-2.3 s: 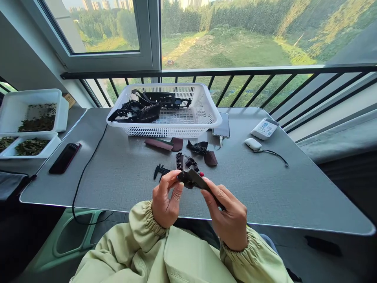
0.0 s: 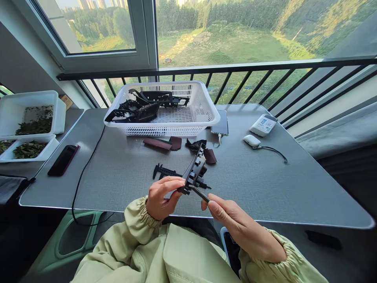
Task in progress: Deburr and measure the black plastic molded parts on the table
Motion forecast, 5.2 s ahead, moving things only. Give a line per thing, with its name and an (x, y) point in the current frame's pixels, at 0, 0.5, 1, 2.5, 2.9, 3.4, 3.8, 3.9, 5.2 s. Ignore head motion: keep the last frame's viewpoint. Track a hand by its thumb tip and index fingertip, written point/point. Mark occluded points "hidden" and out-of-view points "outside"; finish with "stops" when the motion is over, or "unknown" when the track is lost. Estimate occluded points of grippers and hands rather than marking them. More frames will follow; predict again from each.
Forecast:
black plastic molded part: (196, 169) (190, 170) (189, 166) (170, 157) (173, 162) (182, 164) (180, 162) (181, 162) (196, 172)
flat metal hand file: (201, 196) (202, 182) (210, 180) (196, 179) (201, 180) (193, 185) (197, 189) (197, 189) (206, 178)
left hand: (183, 191)/(187, 185) (170, 173)/(166, 166) (162, 166)/(159, 165) (171, 178)/(166, 176) (174, 174)/(158, 173) (176, 174)/(156, 169) (176, 175)/(156, 172) (176, 175)/(156, 171) (186, 178)/(173, 163)
right hand: (206, 200)/(209, 219) (205, 189)/(193, 195) (212, 183)/(193, 180) (199, 187)/(194, 177) (200, 185)/(194, 176) (198, 191)/(192, 190) (200, 193)/(193, 191) (200, 193)/(193, 190) (208, 180)/(195, 174)

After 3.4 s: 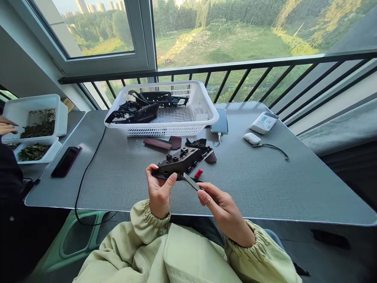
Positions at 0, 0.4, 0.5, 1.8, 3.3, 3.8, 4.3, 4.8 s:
black plastic molded part: (181, 163) (180, 161) (180, 161) (196, 171) (176, 168) (188, 172) (185, 174) (178, 170)
flat metal hand file: (193, 184) (196, 187) (197, 187) (206, 177) (194, 194) (202, 181) (196, 189) (195, 193)
left hand: (175, 173)/(156, 169) (175, 173)/(156, 171) (175, 174)/(156, 171) (185, 176)/(173, 163) (171, 180)/(171, 170) (178, 180)/(167, 166) (180, 182)/(166, 165) (176, 186)/(169, 172)
right hand: (198, 189)/(192, 189) (200, 192)/(193, 189) (200, 192)/(193, 188) (208, 179)/(194, 173) (198, 196)/(187, 191) (204, 187)/(192, 179) (201, 194)/(189, 190) (197, 195)/(190, 196)

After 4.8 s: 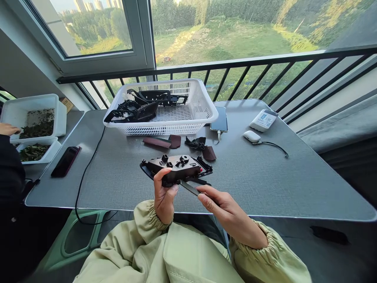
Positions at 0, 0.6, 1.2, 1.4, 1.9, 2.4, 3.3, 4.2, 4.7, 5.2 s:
black plastic molded part: (177, 168) (176, 168) (176, 167) (174, 165) (166, 171) (161, 174) (163, 168) (158, 170) (158, 171) (154, 169)
flat metal hand file: (194, 191) (195, 191) (201, 178) (200, 176) (200, 180) (194, 189) (202, 182) (195, 186) (197, 185) (200, 183)
left hand: (175, 185)/(168, 171) (175, 181)/(164, 167) (169, 174)/(144, 156) (171, 171)/(161, 156) (180, 178)/(184, 171) (178, 181)/(180, 177) (183, 177)/(182, 176) (175, 174)/(182, 172) (175, 173)/(180, 169) (170, 172)/(177, 168)
right hand: (196, 193)/(190, 194) (199, 192)/(193, 195) (203, 182)/(192, 175) (202, 181)/(190, 174) (202, 185)/(192, 180) (199, 193)/(189, 188) (205, 188)/(198, 182) (201, 191)/(194, 181) (202, 189)/(196, 183) (203, 188)/(196, 181)

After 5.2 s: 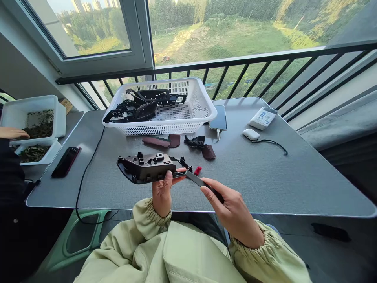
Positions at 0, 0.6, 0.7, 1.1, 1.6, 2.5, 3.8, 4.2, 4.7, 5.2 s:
black plastic molded part: (153, 168) (159, 166) (159, 167) (157, 165) (157, 163) (166, 160) (192, 157) (189, 154) (171, 158) (162, 158)
flat metal hand file: (199, 182) (194, 180) (193, 180) (196, 184) (197, 184) (196, 185) (212, 171) (197, 176) (196, 176) (191, 182)
left hand: (169, 171)/(176, 167) (181, 175)/(177, 169) (185, 176)/(180, 171) (178, 172)/(178, 174) (176, 171)/(177, 173) (171, 168)/(170, 167) (183, 176)/(174, 158) (184, 175)/(177, 176) (181, 175)/(171, 180) (174, 176)/(173, 174)
right hand: (202, 186)/(196, 180) (198, 186)/(187, 178) (196, 187)/(187, 178) (199, 189)/(191, 179) (202, 189)/(194, 179) (201, 189)/(191, 183) (214, 180)/(202, 175) (201, 184)/(192, 180) (199, 184)/(190, 175) (197, 188)/(190, 177)

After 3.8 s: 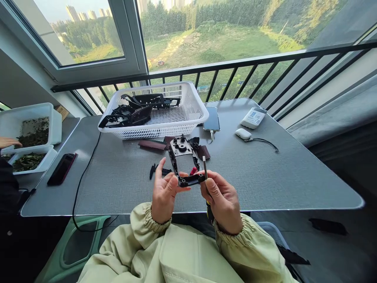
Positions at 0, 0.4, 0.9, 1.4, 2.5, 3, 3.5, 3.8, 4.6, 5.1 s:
black plastic molded part: (186, 159) (183, 156) (166, 160) (157, 161) (182, 159) (194, 160) (202, 162) (203, 162) (187, 161) (185, 162)
flat metal hand file: (206, 171) (191, 176) (190, 176) (187, 183) (196, 186) (205, 172) (208, 175) (196, 176) (189, 184) (192, 186)
left hand: (177, 177)/(170, 160) (178, 177)/(173, 177) (175, 176)/(166, 182) (169, 177)/(168, 176) (177, 177)/(169, 173) (176, 176)/(172, 173) (183, 181)/(173, 170) (184, 178)/(174, 178) (169, 177)/(169, 179) (176, 175)/(166, 178)
right hand: (207, 179)/(197, 176) (195, 184)/(187, 181) (193, 184)/(185, 176) (192, 189)/(185, 178) (199, 190)/(189, 183) (207, 178)/(195, 172) (210, 180)/(196, 176) (199, 183)/(188, 180) (194, 190)/(187, 185) (197, 190)/(190, 186)

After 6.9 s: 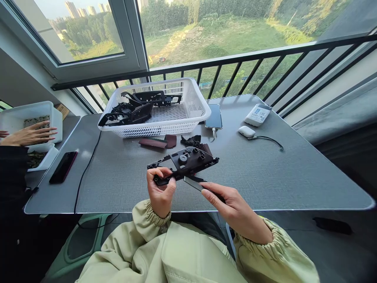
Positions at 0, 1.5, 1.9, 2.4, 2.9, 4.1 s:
black plastic molded part: (183, 164) (178, 166) (171, 169) (160, 170) (155, 176) (160, 170)
flat metal hand file: (197, 185) (203, 175) (190, 177) (192, 179) (191, 185) (195, 176)
left hand: (173, 178)/(163, 177) (166, 175)/(147, 161) (187, 177)/(185, 175) (175, 175)/(176, 175) (175, 178)/(174, 172) (179, 177)/(178, 174)
right hand: (201, 188)/(193, 186) (205, 182)/(197, 166) (193, 184)/(183, 173) (196, 186)/(186, 175) (195, 189)/(186, 179) (199, 182)/(190, 172)

